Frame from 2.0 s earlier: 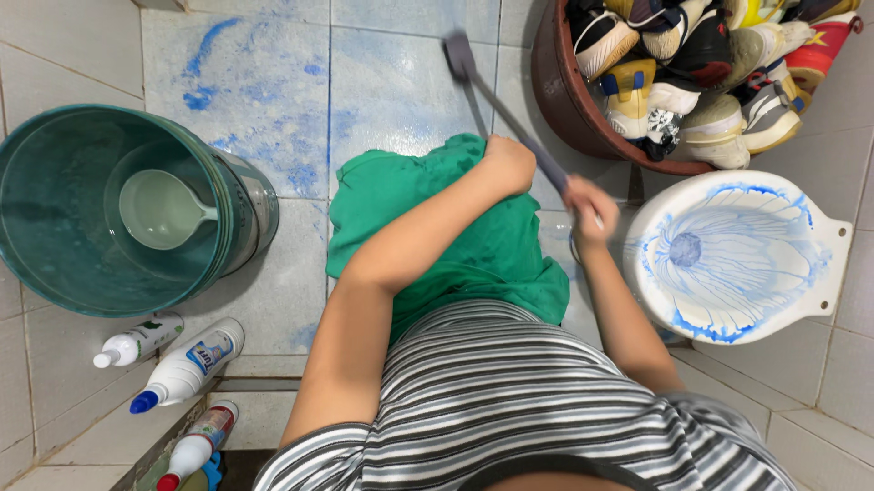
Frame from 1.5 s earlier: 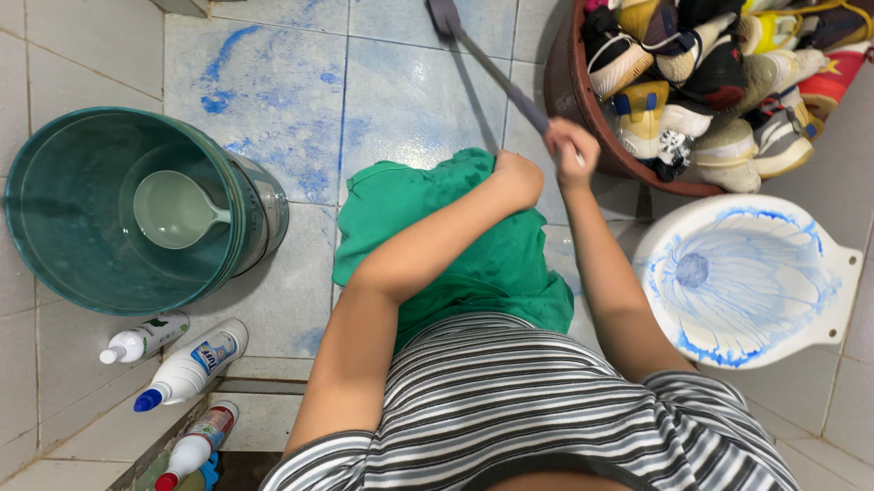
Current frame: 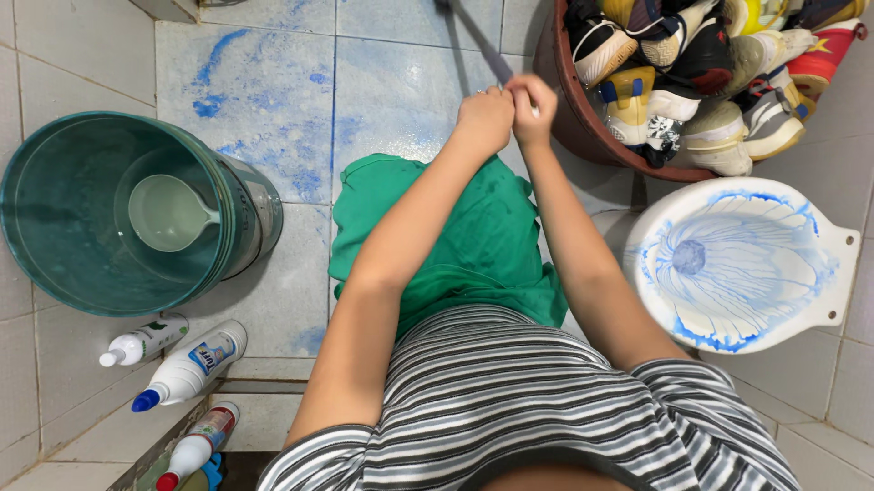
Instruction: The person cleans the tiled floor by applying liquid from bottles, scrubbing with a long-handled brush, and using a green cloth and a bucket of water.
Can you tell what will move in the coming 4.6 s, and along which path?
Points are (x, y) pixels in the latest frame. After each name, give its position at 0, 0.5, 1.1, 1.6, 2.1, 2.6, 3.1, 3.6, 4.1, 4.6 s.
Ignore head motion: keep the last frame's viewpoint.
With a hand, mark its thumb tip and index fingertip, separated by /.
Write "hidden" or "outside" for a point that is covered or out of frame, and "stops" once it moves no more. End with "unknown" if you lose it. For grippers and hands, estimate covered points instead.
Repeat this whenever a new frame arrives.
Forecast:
gray long-handled scrub brush: (488, 52) (535, 154) (470, 108) (536, 157) (512, 142) (486, 125) (416, 92) (456, 114) (397, 90) (411, 107)
left hand: (503, 125)/(506, 102) (551, 236)/(558, 229) (516, 392)/(535, 387) outside outside outside (472, 149)/(474, 144) (501, 144)/(510, 121) (456, 111)/(453, 95) (474, 123)/(480, 114)
right hand: (524, 91)/(516, 90) (629, 199)/(614, 192) (540, 149)/(527, 145) (591, 165)/(579, 166) (593, 181)/(582, 178) (555, 176)/(546, 176) (499, 117)/(488, 117) (554, 134)/(541, 134) (480, 93)/(468, 97) (500, 107)/(484, 108)

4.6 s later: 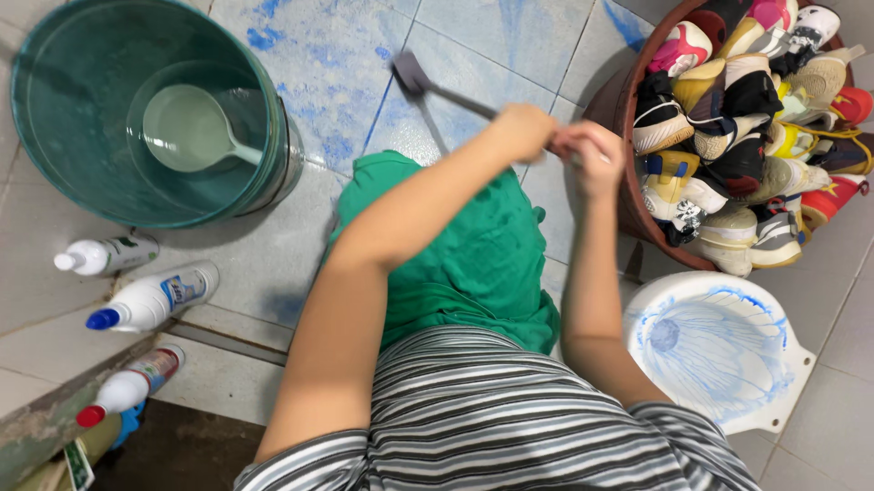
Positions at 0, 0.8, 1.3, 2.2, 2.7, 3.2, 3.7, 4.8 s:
gray long-handled scrub brush: (485, 110) (535, 147) (456, 68) (444, 72) (524, 146) (459, 46) (529, 147) (566, 126)
left hand: (534, 148)/(541, 141) (578, 181)/(593, 160) (509, 109)/(513, 96) (482, 112)/(484, 106) (581, 189)/(579, 169) (509, 85)/(500, 65) (569, 189)/(564, 174) (557, 161)/(597, 144)
right hand: (577, 142)/(562, 137) (622, 171)/(607, 166) (541, 106)/(527, 105) (517, 105)/(505, 109) (617, 178)/(600, 176) (521, 67)/(509, 74) (599, 180)/(585, 179) (621, 164)/(606, 165)

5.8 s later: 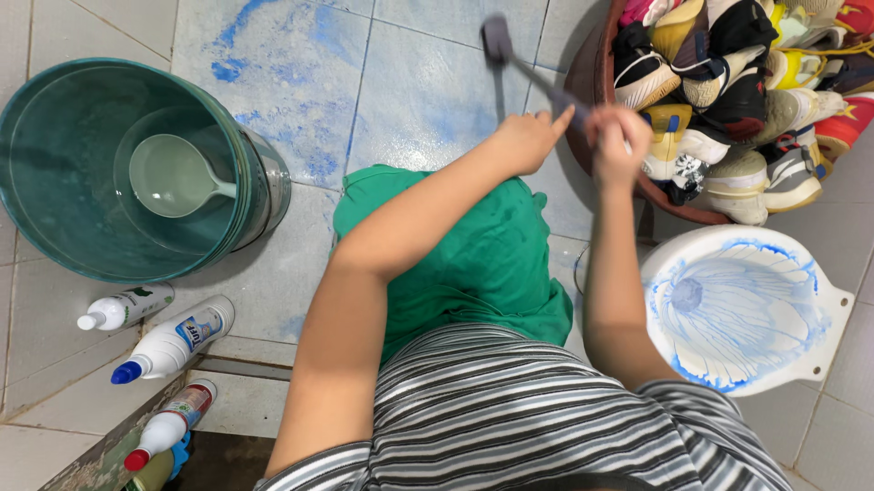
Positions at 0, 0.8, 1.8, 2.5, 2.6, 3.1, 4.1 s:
gray long-handled scrub brush: (546, 87) (543, 162) (558, 174) (573, 91) (569, 124) (574, 106) (538, 77)
left hand: (535, 146)/(568, 104) (545, 181)/(572, 175) (521, 157)/(532, 148) (520, 161)/(534, 149) (521, 161)/(536, 150) (527, 163)/(538, 155) (529, 155)/(535, 151)
right hand: (608, 119)/(594, 124) (592, 233)/(581, 231) (586, 246)/(577, 247) (592, 137)/(581, 140) (590, 186)/(581, 189) (603, 169)/(595, 163) (592, 146)/(582, 137)

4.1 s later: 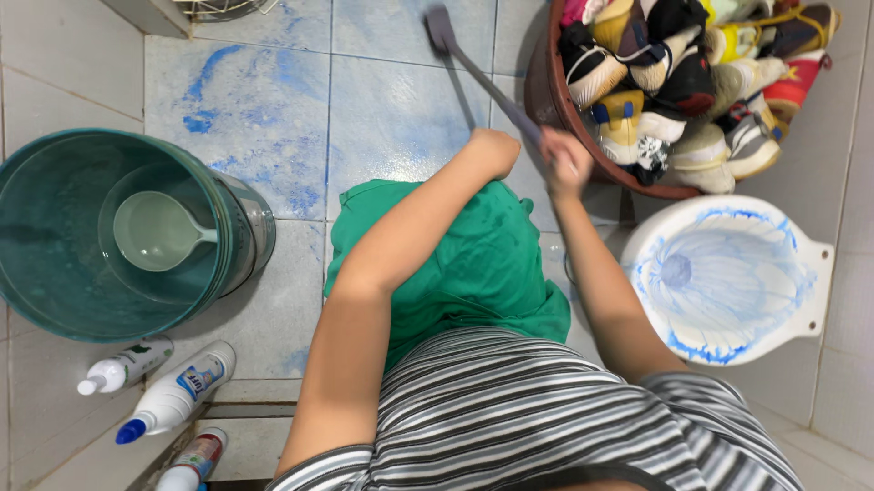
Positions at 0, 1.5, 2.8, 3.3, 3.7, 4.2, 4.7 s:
gray long-handled scrub brush: (494, 91) (440, 95) (406, 92) (308, 128) (384, 98) (263, 143) (404, 102)
left hand: (499, 164)/(505, 160) (460, 138)/(462, 119) (463, 74)/(455, 61) (367, 97)/(357, 96) (438, 67)/(423, 66) (324, 126)/(316, 125) (457, 82)/(452, 73)
right hand: (556, 147)/(545, 140) (501, 121)/(489, 126) outside/(487, 6) (394, 22)/(377, 39) outside/(451, 1) (333, 88)/(323, 98) outside/(490, 3)

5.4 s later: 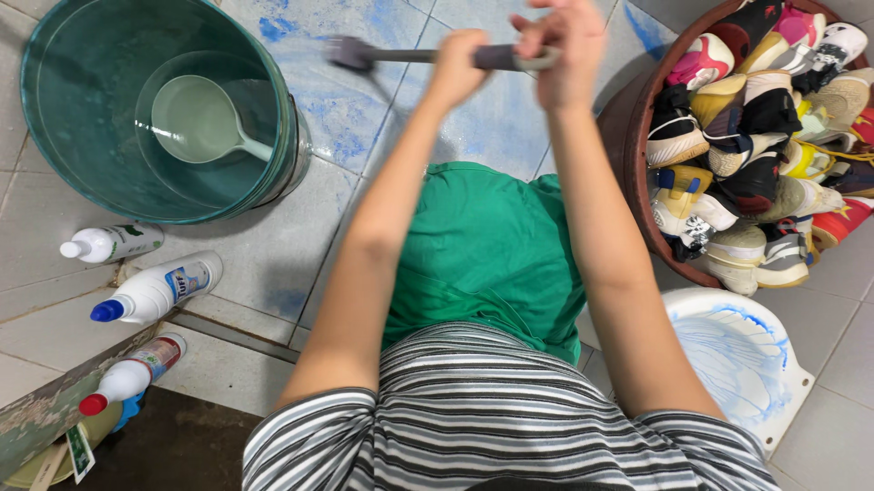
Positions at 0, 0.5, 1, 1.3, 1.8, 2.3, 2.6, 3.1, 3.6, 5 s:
gray long-handled scrub brush: (437, 56) (500, 71) (392, 38) (500, 97) (449, 97) (401, 89) (525, 133) (432, 93) (430, 88) (457, 84)
left hand: (495, 65)/(481, 58) (549, 76)/(540, 71) (444, 58)/(433, 50) (560, 101)/(545, 91) (499, 101)/(498, 90) (473, 117)/(460, 108) (574, 156)/(576, 142) (484, 105)/(480, 103) (494, 111)/(480, 103) (513, 82)/(505, 83)
right hand: (565, 5)/(539, 9) (607, 5)/(571, 20) (453, 33)/(437, 55) (636, 0)/(586, 44) (535, 26)/(521, 63) (492, 127)/(475, 105) (568, 146)/(584, 135) (494, 128)/(478, 107) (499, 137)/(480, 106) (516, 66)/(527, 89)

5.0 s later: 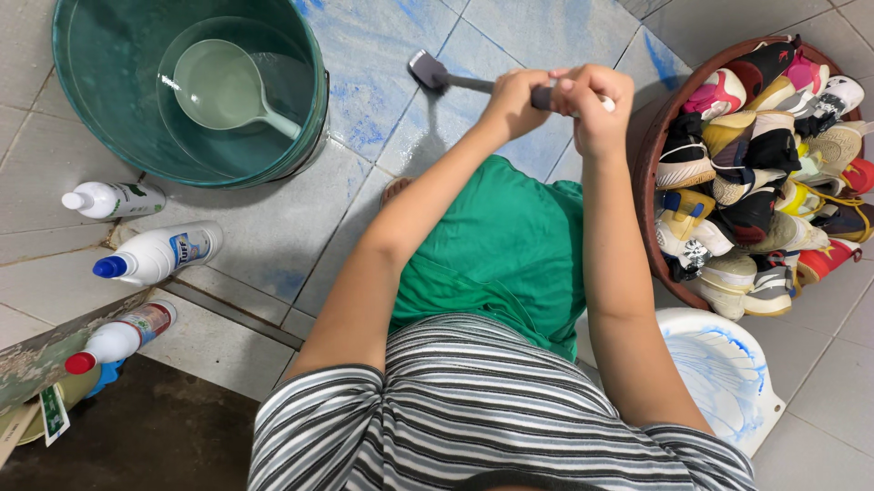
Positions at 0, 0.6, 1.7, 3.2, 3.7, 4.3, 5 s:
gray long-handled scrub brush: (503, 90) (469, 66) (498, 58) (514, 85) (587, 185) (559, 71) (528, 80)
left hand: (552, 97)/(544, 97) (526, 82)/(511, 78) (538, 83)/(527, 79) (548, 139)/(550, 128) (568, 196)/(603, 184) (543, 157)/(559, 112) (551, 149)/(565, 103)
right hand: (571, 81)/(576, 105) (554, 59)/(549, 87) (558, 77)/(554, 98) (572, 127)/(560, 129) (677, 228)/(658, 223) (608, 110)/(593, 114) (618, 124)/(605, 129)

